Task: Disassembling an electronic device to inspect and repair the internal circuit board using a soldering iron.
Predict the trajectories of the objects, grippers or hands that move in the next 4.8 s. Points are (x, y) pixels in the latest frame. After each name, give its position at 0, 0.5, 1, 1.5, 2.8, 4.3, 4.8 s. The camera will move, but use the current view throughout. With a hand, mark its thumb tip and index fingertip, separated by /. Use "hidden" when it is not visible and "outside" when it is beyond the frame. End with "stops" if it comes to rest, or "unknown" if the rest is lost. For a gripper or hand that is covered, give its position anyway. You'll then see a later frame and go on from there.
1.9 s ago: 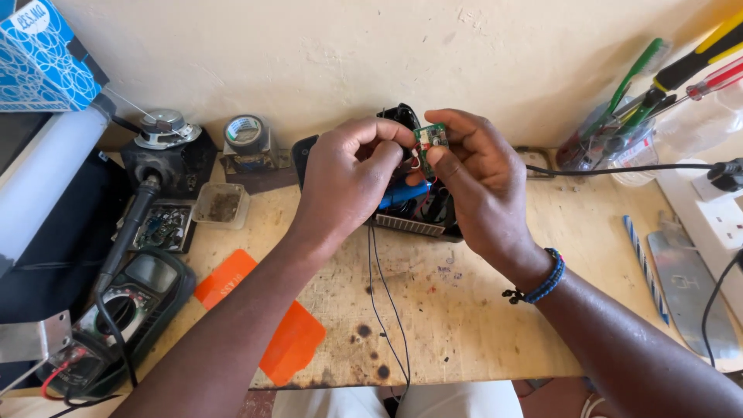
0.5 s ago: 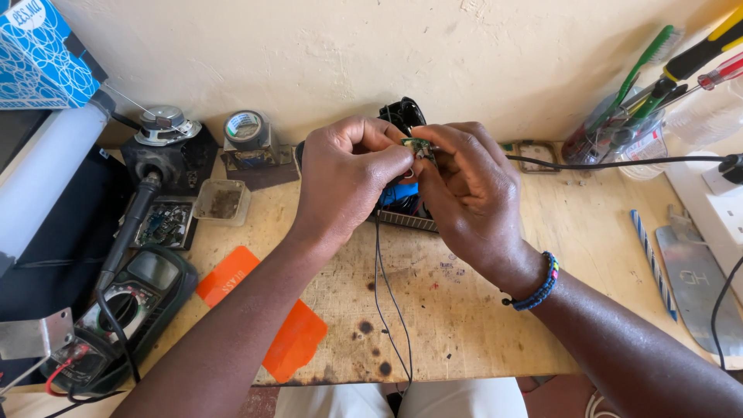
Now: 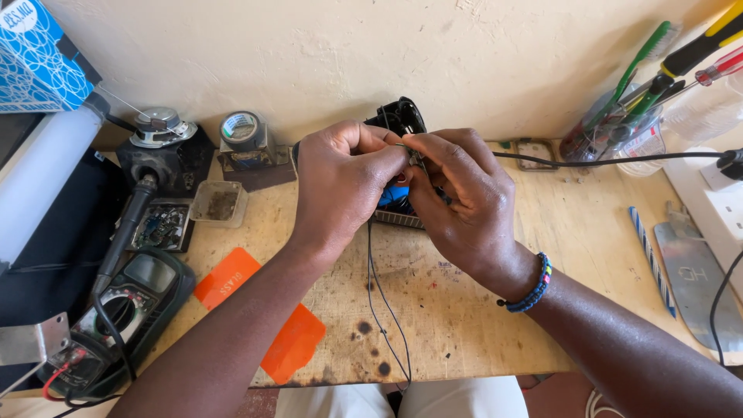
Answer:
small green circuit board: (414, 156) (428, 144) (431, 134) (422, 142) (419, 153) (421, 153) (435, 138)
left hand: (398, 155)/(399, 166) (392, 145)/(405, 130) (432, 152)/(423, 155) (414, 153)/(420, 157) (404, 156)/(409, 176) (406, 159)/(405, 177) (407, 147)/(426, 141)
right hand: (415, 164)/(407, 138) (429, 146)/(430, 116) (433, 144)/(431, 112) (426, 152)/(420, 130) (422, 161)/(417, 141) (429, 164)/(420, 141) (435, 143)/(438, 108)

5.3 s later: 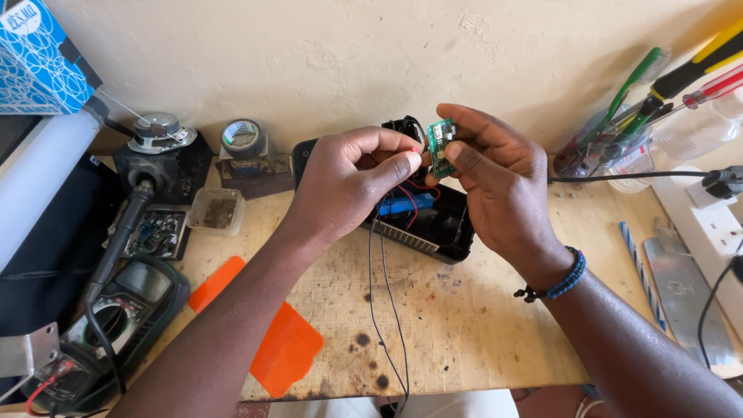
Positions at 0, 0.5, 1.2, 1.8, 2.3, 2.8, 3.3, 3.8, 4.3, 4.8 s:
small green circuit board: (441, 147) (496, 114) (446, 156) (429, 158) (433, 164) (436, 164) (437, 166) (437, 165) (433, 165) (430, 164)
left hand: (415, 157)/(422, 156) (338, 96)/(336, 91) (333, 106)/(325, 122) (420, 252)/(420, 253) (417, 209)/(415, 204) (421, 183)/(419, 145) (423, 193)/(416, 154) (426, 186)/(417, 150) (422, 186)/(413, 146) (419, 185)/(410, 145)
right hand: (448, 147)/(441, 110) (469, 135)/(478, 95) (417, 166)/(411, 177) (426, 187)/(422, 139) (432, 183)/(414, 139) (428, 186)/(430, 131) (432, 196)/(437, 147) (438, 194)/(438, 151) stops

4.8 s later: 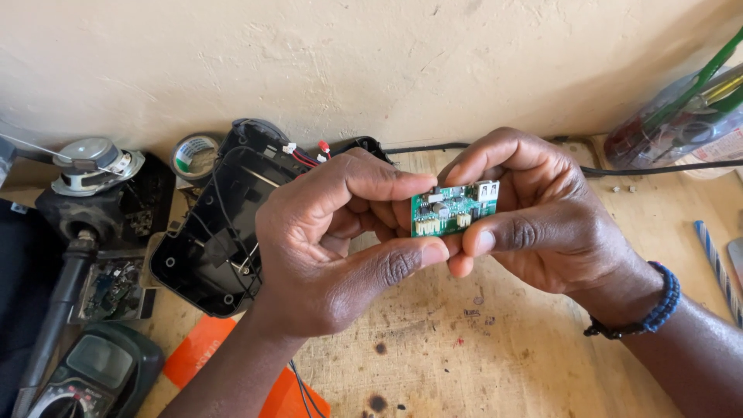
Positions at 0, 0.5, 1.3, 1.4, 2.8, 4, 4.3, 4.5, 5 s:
small green circuit board: (455, 209) (436, 173) (434, 174) (435, 176) (424, 188) (440, 201) (441, 205) stops
left hand: (441, 249)/(422, 188) (418, 203)/(410, 154) (411, 197)/(422, 151) (410, 199)/(424, 153) (398, 184)/(418, 153) (399, 183)/(425, 178) (403, 188)/(426, 178) (404, 190)/(430, 181) (403, 199)/(426, 181)
right hand: (471, 245)/(455, 184) (464, 191)/(446, 149) (463, 179)/(444, 152) (463, 180)/(445, 152) (452, 221)/(452, 177) (446, 240)/(457, 166) (448, 238)/(459, 167) stops

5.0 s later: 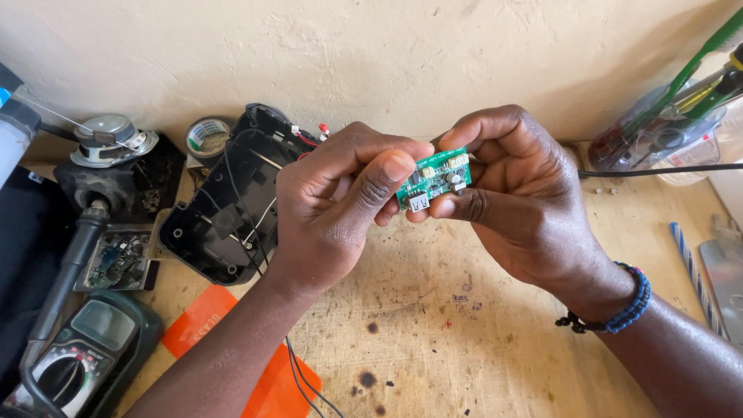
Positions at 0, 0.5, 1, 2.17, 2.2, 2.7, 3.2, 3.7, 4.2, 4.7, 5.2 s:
small green circuit board: (434, 179) (430, 174) (431, 173) (430, 172) (430, 174) (454, 263) (448, 266) (451, 277) (446, 274) stops
black casing half with dangling wires: (230, 197) (230, 197) (230, 197) (230, 197) (230, 197) (230, 197) (230, 197) (230, 197) (230, 197) (230, 197) (328, 169)
black casing half with speaker and grille: hidden hidden hidden hidden hidden (354, 175) (354, 175) (354, 175) (354, 175) (372, 193) (381, 197)
blue cylindrical battery: hidden hidden hidden hidden hidden (325, 184) (325, 184) (325, 184) (325, 184) (344, 202) (354, 205)
left hand: (399, 164)/(420, 154) (393, 158)/(415, 149) (400, 164)/(419, 148) (405, 162)/(424, 154) (402, 161)/(423, 154) (460, 247)/(449, 248) (451, 252)/(424, 248) (448, 256)/(449, 241) (205, 48)/(175, 115) (246, 68)/(221, 129) (346, 277)/(277, 145)
right hand: (437, 211)/(449, 149) (438, 216)/(443, 142) (441, 212)/(441, 140) (442, 190)/(429, 146) (444, 190)/(428, 144) (456, 138)/(439, 149) (445, 156)/(409, 157) (213, 109)/(160, 130) (373, 209)/(306, 147) (378, 171)/(378, 156) (420, 221)/(411, 114)

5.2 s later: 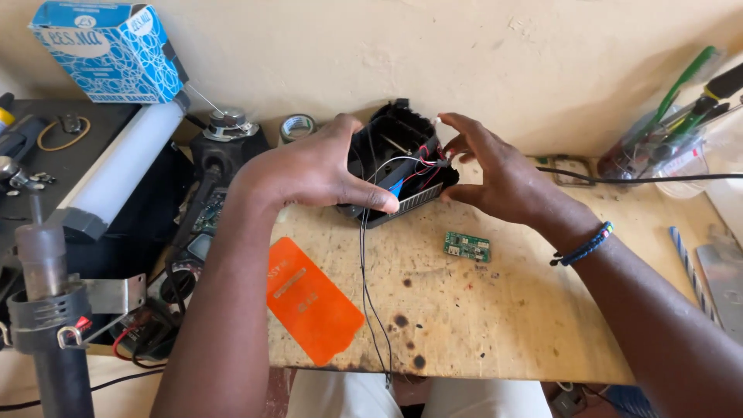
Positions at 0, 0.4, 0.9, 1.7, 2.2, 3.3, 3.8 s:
black casing half with dangling wires: (385, 149) (379, 128) (377, 162) stops
black casing half with speaker and grille: (418, 186) (445, 167) (498, 169) (486, 170) stops
blue cylindrical battery: (397, 187) (433, 163) (459, 158) (459, 152) stops
black soldering iron: (200, 203) (200, 203) (200, 203) (200, 203) (200, 203) (285, 85) (318, 93)
small clear plastic flux tub: (257, 199) (257, 199) (257, 199) (257, 199) (260, 208) (279, 248) (279, 248)
left hand: (398, 210)/(352, 129) (365, 184)/(377, 95) (355, 210)/(381, 126) (494, 193)/(495, 191) (471, 200)/(478, 182) (444, 189)/(435, 188) (445, 195)/(446, 190)
right hand: (450, 196)/(448, 115) (481, 200)/(473, 126) (542, 200)/(535, 153) (563, 126)/(548, 90) (265, 238)/(276, 190) (222, 149)/(200, 137) (286, 121)/(286, 127)

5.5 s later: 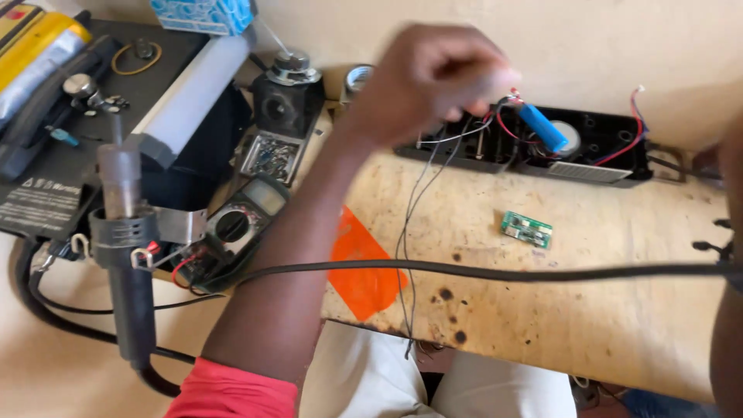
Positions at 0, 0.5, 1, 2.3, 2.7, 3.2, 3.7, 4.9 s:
black casing half with dangling wires: (455, 142) (465, 142) (486, 96) (447, 161) (458, 169) (456, 183) (462, 184) (496, 125)
black casing half with speaker and grille: (583, 147) (583, 147) (583, 147) (590, 145) (600, 143) (615, 135) (629, 152) (629, 152)
black soldering iron: hidden outside (654, 80) (637, 112) (623, 112) (617, 114) (543, 151) (737, 83)
left hand: (506, 73)/(507, 92) (406, 168)/(431, 151) (439, 94)/(449, 90) (458, 108)/(468, 116) (479, 114)/(473, 116) (468, 119)/(465, 118) (455, 84)/(431, 99) (512, 208)/(502, 211)

